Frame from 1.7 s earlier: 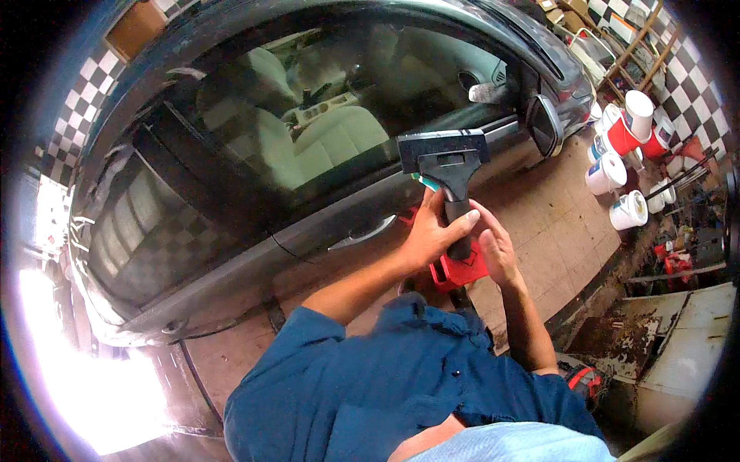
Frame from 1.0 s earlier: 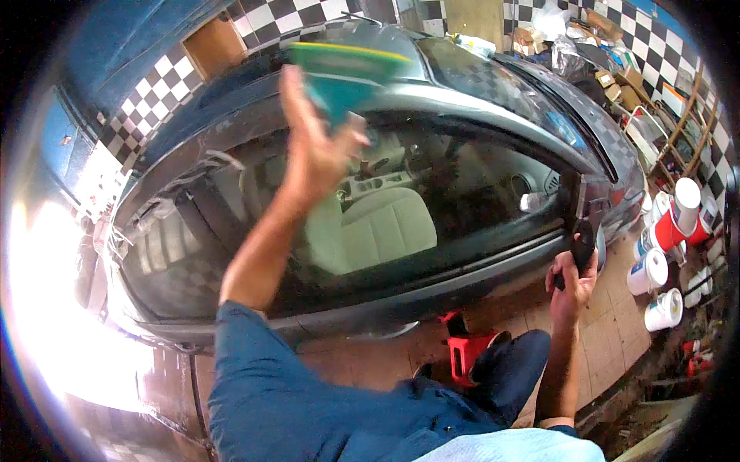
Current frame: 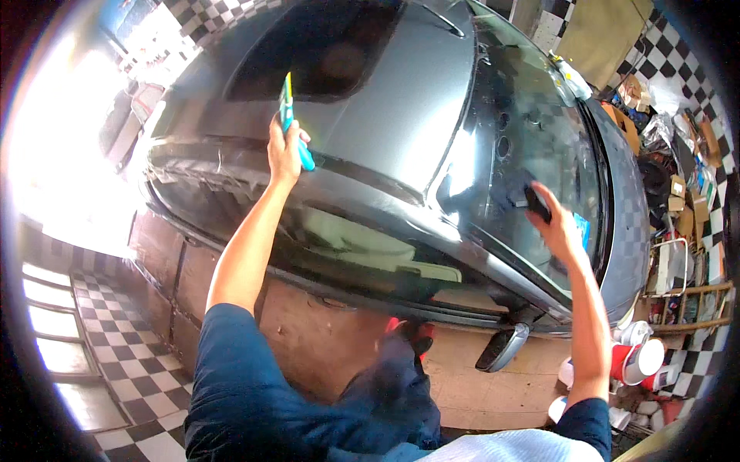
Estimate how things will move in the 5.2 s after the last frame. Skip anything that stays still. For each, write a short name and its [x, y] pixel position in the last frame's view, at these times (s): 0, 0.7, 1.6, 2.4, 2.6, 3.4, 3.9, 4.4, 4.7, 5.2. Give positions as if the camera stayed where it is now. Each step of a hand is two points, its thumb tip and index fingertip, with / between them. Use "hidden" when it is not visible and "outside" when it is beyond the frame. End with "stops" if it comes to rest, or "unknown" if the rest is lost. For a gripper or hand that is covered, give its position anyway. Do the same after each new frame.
black squeegee: [524, 196] [402, 34] [405, 34] [445, 70] [319, 49] [399, 39] [509, 110] [401, 75] [485, 127] [435, 95]
right hand: [533, 217]/[538, 191] [422, 38]/[404, 26] [437, 37]/[411, 29] [472, 64]/[443, 64] [346, 45]/[330, 44] [427, 37]/[401, 30] [522, 100]/[497, 93] [421, 75]/[394, 69] [507, 125]/[481, 119] [462, 98]/[432, 83]

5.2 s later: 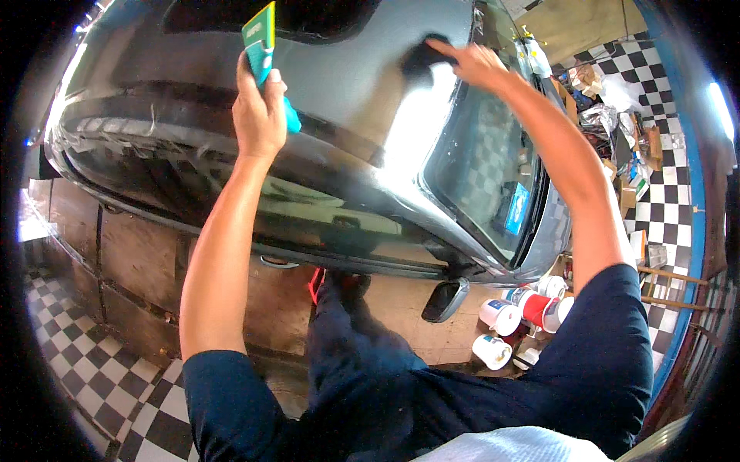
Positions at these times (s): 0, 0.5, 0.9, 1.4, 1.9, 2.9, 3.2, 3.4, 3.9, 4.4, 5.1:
black squeegee: [430, 55] [425, 1] [171, 0] [346, 29] outside [366, 18] [364, 38] [429, 106] [376, 73] [359, 56] [396, 40]
teal squeegee with yellow blade: [259, 60] [259, 61] [269, 55] [251, 66] [212, 84] [141, 89] [167, 67] stops
left hand: [276, 73]/[254, 51] [279, 76]/[239, 61] [286, 75]/[236, 60] [271, 78]/[227, 69] [227, 87]/[213, 80] [155, 83]/[163, 81] [180, 67]/[183, 71] stops
right hand: [459, 67]/[431, 42] [456, 12]/outside outside [399, 27]/[348, 20] outside [410, 32]/[370, 6] [400, 55]/[367, 30] [462, 118]/[431, 89] [405, 101]/[390, 70] [375, 83]/[372, 52] [404, 66]/[401, 37]

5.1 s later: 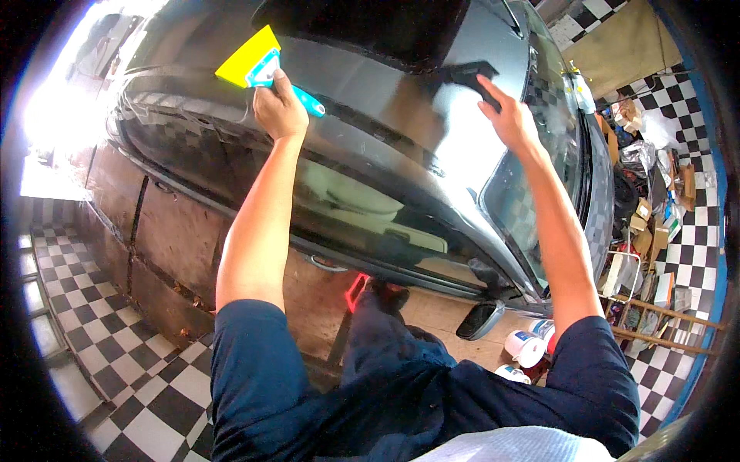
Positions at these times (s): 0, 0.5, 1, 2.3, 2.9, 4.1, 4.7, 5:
black squeegee: [469, 76] [454, 61] [425, 86] [545, 139] [467, 82] [479, 122] [506, 197] [478, 133]
right hand: [475, 101]/[473, 74] [464, 87]/[461, 60] [434, 103]/[431, 81] [556, 156]/[550, 138] [490, 99]/[479, 83] [501, 145]/[489, 123] [524, 208]/[514, 185] [506, 161]/[493, 136]

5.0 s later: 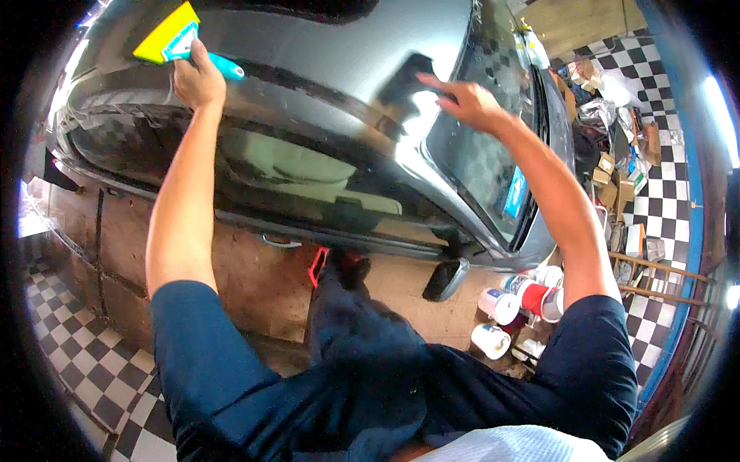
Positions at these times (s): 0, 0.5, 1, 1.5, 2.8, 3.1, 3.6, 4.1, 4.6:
black squeegee: [414, 79] [426, 1] outside [461, 29] outside outside [477, 21] [443, 4] [487, 37]
teal squeegee with yellow blade: [182, 44] [180, 50] [178, 55] [178, 55] [174, 56] [176, 55] [169, 59] [167, 59] [176, 51]
left hand: [200, 39]/[192, 46] [194, 47]/[191, 55] [189, 52]/[195, 62] [189, 51]/[195, 62] [185, 54]/[190, 62] [185, 53]/[193, 64] [182, 54]/[191, 63] [177, 55]/[186, 67] [185, 47]/[191, 60]
right hand: [448, 105]/[431, 81] [451, 15]/outside outside [479, 42]/[463, 26] outside outside [492, 22]/[482, 16] [453, 7]/outside [493, 41]/[491, 35]

